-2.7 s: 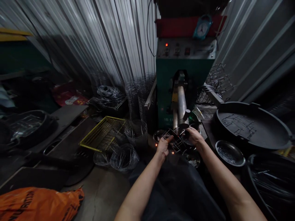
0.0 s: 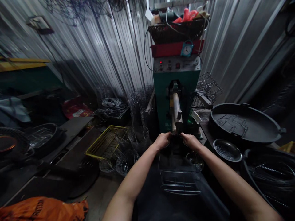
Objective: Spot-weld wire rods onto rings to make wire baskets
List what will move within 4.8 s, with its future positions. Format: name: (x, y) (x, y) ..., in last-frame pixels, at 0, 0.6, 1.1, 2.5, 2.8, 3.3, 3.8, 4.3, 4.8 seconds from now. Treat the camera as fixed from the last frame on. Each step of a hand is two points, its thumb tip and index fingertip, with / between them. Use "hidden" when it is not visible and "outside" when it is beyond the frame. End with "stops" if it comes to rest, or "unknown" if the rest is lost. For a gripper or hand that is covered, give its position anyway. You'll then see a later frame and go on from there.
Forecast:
round wire basket with handle: (180, 175) (179, 174) (180, 175) (175, 182) (171, 183) (167, 188) (166, 187) (169, 185) (168, 174)
left hand: (169, 139)/(172, 136) (170, 139)/(174, 136) (169, 139)/(173, 136) (154, 184)/(160, 182) (152, 192)/(153, 183) (156, 199)/(157, 198) (156, 203)/(156, 194) (162, 191)/(161, 184) (165, 176)/(163, 173)
right hand: (182, 138)/(179, 138) (182, 138)/(179, 139) (181, 137)/(181, 139) (192, 144)/(189, 145) (186, 149)/(183, 149) (222, 152)/(222, 152) unknown

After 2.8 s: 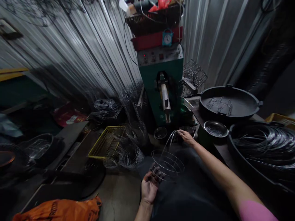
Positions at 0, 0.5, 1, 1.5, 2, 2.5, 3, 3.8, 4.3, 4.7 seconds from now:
round wire basket with handle: (168, 162) (166, 167) (164, 166) (166, 164) (163, 155) (161, 144) (161, 135) (160, 134) (162, 138) (171, 154)
left hand: (153, 171)/(153, 165) (157, 177)/(158, 176) (156, 179)/(156, 173) (160, 168)/(160, 164) (161, 157)/(159, 155) (159, 145)/(158, 145) (160, 135)/(160, 136) (160, 133)/(159, 135) (157, 132)/(158, 134) (173, 176)/(173, 173)
right hand: (178, 132)/(176, 133) (211, 131)/(212, 130) unknown

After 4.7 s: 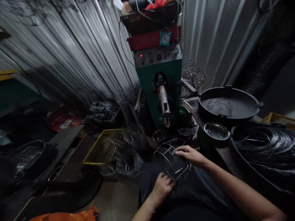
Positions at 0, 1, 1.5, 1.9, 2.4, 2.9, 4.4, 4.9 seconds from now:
round wire basket with handle: (172, 161) (156, 156) (155, 156) (154, 157) (161, 162) (160, 161) (161, 142) (160, 142)
left hand: (175, 186)/(175, 182) (161, 156)/(159, 155) unknown

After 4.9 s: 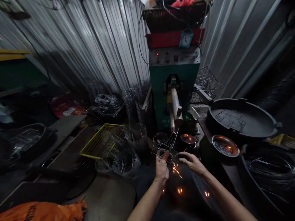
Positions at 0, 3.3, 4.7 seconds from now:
round wire basket with handle: (165, 150) (122, 156) hidden
left hand: (168, 151)/(165, 151) (110, 160)/(110, 162) (187, 185)/(182, 174)
right hand: (180, 157)/(177, 155) (186, 168)/(183, 163) (282, 154)/(292, 155)

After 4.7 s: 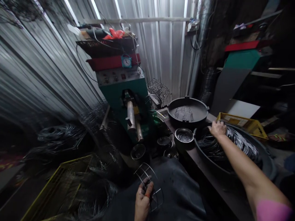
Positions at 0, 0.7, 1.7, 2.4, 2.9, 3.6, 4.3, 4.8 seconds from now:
round wire basket frame: (149, 186) (146, 189) (121, 171) (123, 172) (125, 159) (129, 149) stops
curved wire handle: hidden (234, 139) (147, 174) (144, 170) (139, 159) (142, 146) (143, 144) (142, 144)
left hand: (152, 183)/(150, 176) (147, 185)/(145, 177) (131, 171)/(129, 164) (133, 175)/(133, 169) (133, 164)/(133, 160) (137, 150)/(136, 148) (137, 147)/(136, 145) (136, 147)/(135, 145)
right hand: (210, 126)/(214, 125) (238, 132)/(237, 131) (158, 160)/(156, 165) (151, 153)/(150, 152) (146, 148)/(145, 149) (146, 137)/(145, 138) stops

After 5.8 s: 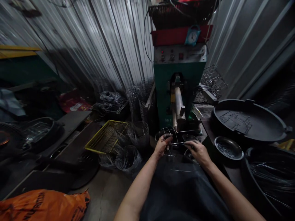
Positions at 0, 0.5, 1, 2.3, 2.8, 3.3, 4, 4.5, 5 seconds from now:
round wire basket frame: (168, 141) (170, 141) (169, 141) (170, 139) (169, 162) (167, 179) (159, 179) (155, 171) (155, 169)
curved wire handle: (183, 141) (183, 137) (183, 137) (183, 135) (189, 143) (190, 165) (178, 173) (170, 165) (167, 163)
left hand: (172, 137)/(172, 135) (173, 137)/(173, 135) (173, 135)/(173, 134) (173, 130)/(173, 131) (161, 146)/(163, 147) (165, 191)/(166, 174) (159, 189)/(156, 173) (150, 173)/(149, 171) (151, 171)/(151, 167)
right hand: (186, 145)/(183, 144) (189, 138)/(187, 138) (189, 138)/(187, 138) (187, 132)/(186, 132) (204, 157)/(201, 154) (199, 156)/(202, 156) (189, 168)/(186, 169) (179, 159)/(177, 162) (175, 155)/(175, 158)

